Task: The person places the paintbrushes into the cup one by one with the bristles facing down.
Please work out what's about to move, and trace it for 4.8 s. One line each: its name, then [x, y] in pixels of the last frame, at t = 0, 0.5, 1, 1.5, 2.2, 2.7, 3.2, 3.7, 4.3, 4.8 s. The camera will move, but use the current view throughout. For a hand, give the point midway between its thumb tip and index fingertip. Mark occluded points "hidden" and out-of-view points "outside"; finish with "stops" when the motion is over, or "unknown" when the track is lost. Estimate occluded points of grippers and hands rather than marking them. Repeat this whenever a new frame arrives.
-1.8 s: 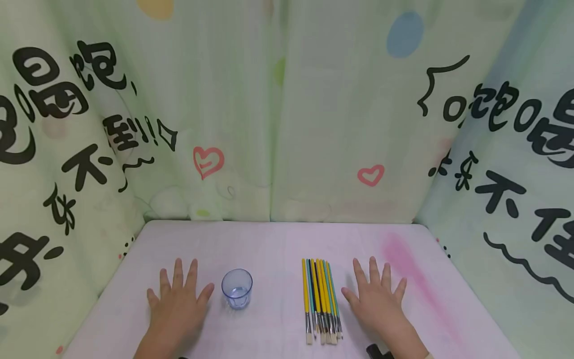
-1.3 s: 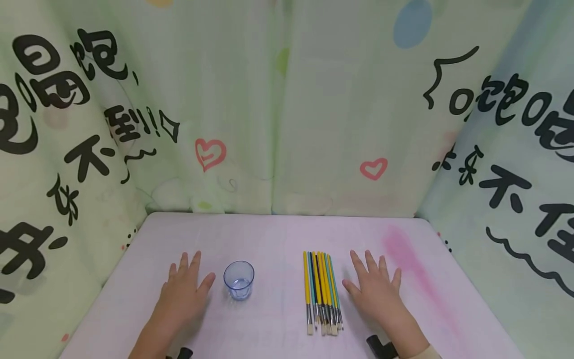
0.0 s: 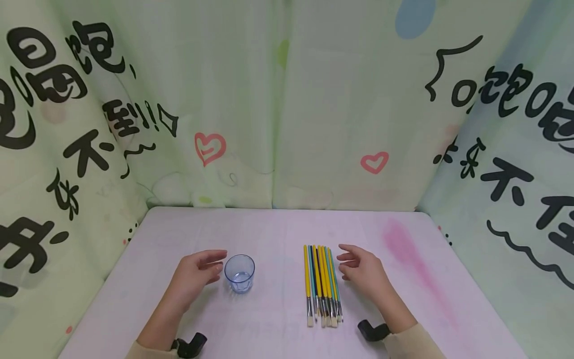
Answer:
thin teal paintbrush: [336, 283] [336, 283] [336, 283] [336, 283] [336, 283] [336, 283] [337, 280] [335, 271] [324, 260] [309, 254]
right hand: [345, 254] [342, 256] [341, 260] [340, 260] [339, 260] [339, 260] [339, 258] [338, 248] [328, 237] [313, 230]

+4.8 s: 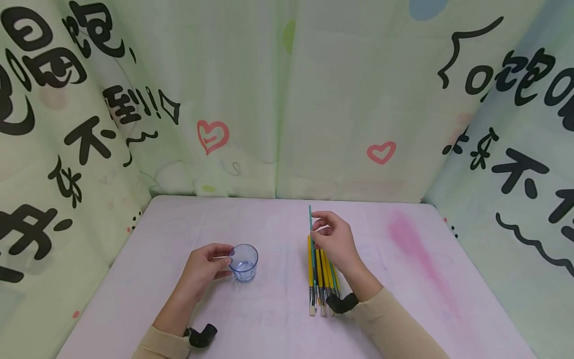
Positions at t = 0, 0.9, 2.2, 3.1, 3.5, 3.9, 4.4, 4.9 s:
thin teal paintbrush: [313, 245] [283, 238] [240, 236] [232, 242] stops
right hand: [317, 222] [289, 217] [248, 217] [237, 228] [241, 227] [254, 224] [272, 227] [289, 230]

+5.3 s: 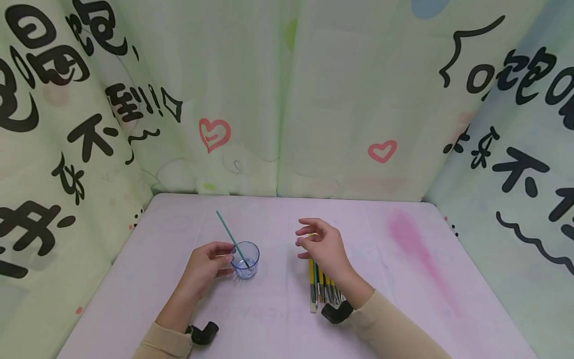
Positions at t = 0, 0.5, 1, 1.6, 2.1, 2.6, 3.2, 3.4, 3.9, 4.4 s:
right hand: [305, 229] [320, 231] [335, 235] [341, 242] [339, 246] [338, 249] [341, 248] [342, 248] [341, 247] [337, 239]

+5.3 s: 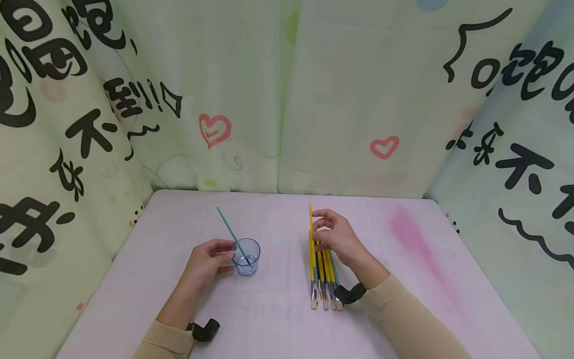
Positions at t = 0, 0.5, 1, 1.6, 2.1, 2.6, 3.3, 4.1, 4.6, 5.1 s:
thin yellow paintbrush: [312, 242] [298, 237] [280, 230] [260, 218] [255, 217] [247, 226] [238, 232] stops
right hand: [317, 223] [304, 217] [288, 208] [270, 200] [265, 197] [254, 208] [244, 221] [263, 220] [283, 223] [304, 222]

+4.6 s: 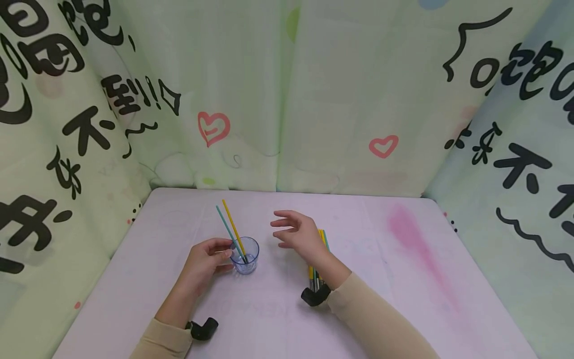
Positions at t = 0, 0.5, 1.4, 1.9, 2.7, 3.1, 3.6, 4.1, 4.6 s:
long teal paintbrush: [329, 251] [329, 251] [329, 251] [329, 251] [329, 251] [339, 270] [340, 264] [331, 246] [310, 235]
right hand: [282, 222] [303, 220] [332, 228] [338, 237] [338, 247] [338, 246] [337, 243] [328, 228] [312, 216]

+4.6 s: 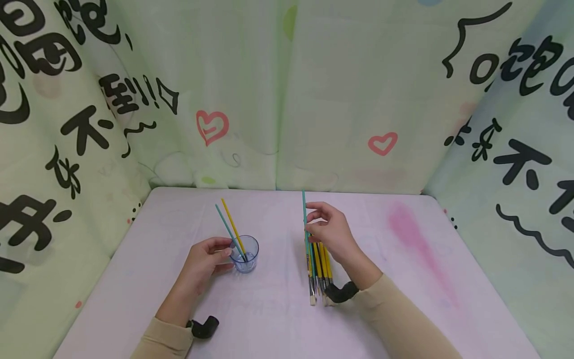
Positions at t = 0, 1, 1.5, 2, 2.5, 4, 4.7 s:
long teal paintbrush: [306, 232] [266, 219] [253, 214] [246, 222] [239, 226] stops
right hand: [312, 215] [275, 202] [263, 200] [254, 209] [248, 217] [296, 223] [324, 228]

